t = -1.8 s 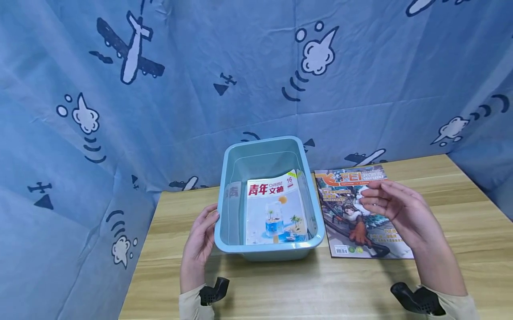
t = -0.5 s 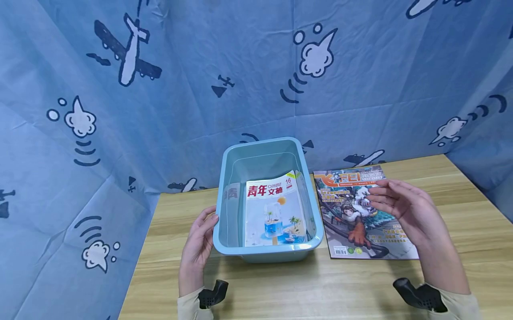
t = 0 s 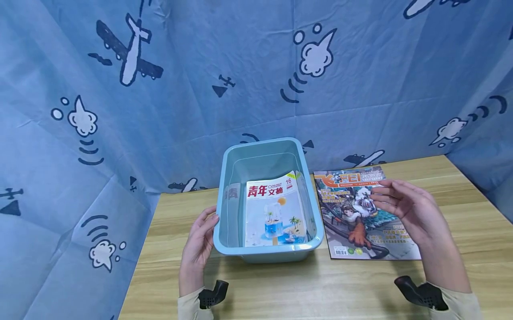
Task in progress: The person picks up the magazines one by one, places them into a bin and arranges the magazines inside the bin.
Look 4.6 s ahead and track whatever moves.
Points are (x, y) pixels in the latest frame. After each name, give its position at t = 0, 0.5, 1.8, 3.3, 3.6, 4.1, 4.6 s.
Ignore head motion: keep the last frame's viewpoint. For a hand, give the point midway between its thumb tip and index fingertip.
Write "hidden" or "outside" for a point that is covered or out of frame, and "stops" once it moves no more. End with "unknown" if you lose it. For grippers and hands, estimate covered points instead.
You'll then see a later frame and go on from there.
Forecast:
right hand: (394, 183) (397, 181) (408, 180) (417, 182) (419, 185) (422, 189) (418, 198)

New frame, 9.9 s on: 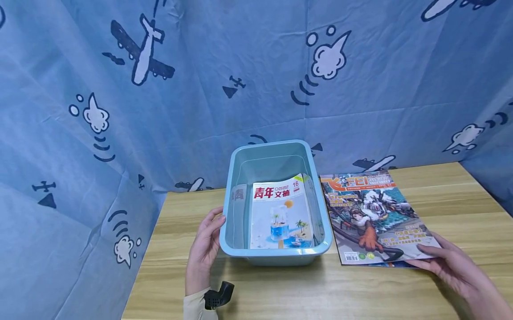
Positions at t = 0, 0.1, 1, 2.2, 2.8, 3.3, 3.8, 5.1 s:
comic magazine with orange title: (374, 215) (373, 215) (374, 214) (377, 215) (376, 216) (377, 215) (379, 213) (385, 199)
right hand: (431, 236) (432, 237) (432, 238) (439, 234) (436, 235) (438, 237) (440, 236) (459, 221)

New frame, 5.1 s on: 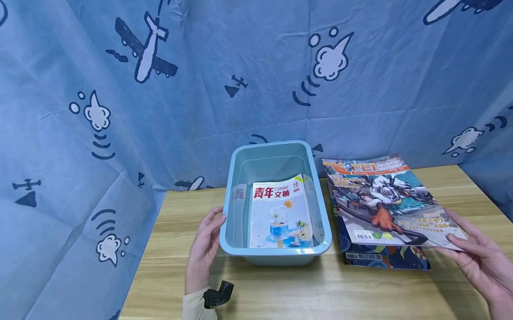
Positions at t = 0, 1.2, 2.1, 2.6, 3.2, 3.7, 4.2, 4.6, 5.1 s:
comic magazine with orange title: (385, 198) (390, 215) (391, 202) (393, 188) (386, 171) (378, 161) (370, 159) (366, 155) (361, 150)
right hand: (458, 222) (451, 203) (461, 197) (462, 179) (454, 162) (443, 148) (430, 141) (425, 136) (415, 131)

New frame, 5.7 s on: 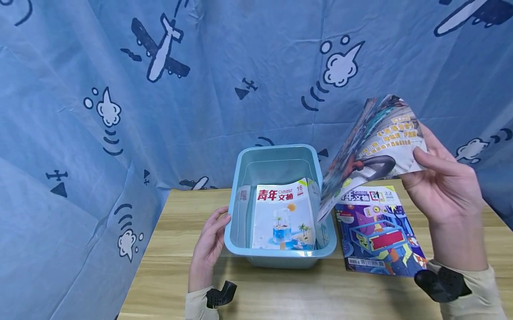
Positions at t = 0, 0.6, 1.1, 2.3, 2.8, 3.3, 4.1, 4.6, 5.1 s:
comic magazine with orange title: (365, 148) (360, 142) (352, 138) (302, 144) (294, 161) (298, 170) (306, 186) (304, 203) (301, 205)
right hand: (420, 132) (406, 127) (395, 121) (352, 121) (330, 141) (330, 154) (350, 174) (352, 190) (345, 195)

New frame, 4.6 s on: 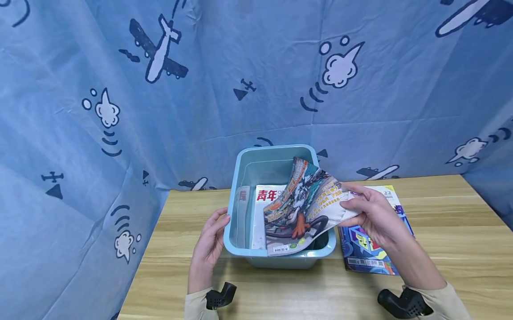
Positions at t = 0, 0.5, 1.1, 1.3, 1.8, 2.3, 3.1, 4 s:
comic magazine with orange title: (303, 204) (300, 207) (298, 207) (294, 209) (290, 211) stops
right hand: (351, 192) (344, 197) (346, 199) (339, 207) (339, 223) (347, 214) (360, 206) (371, 206)

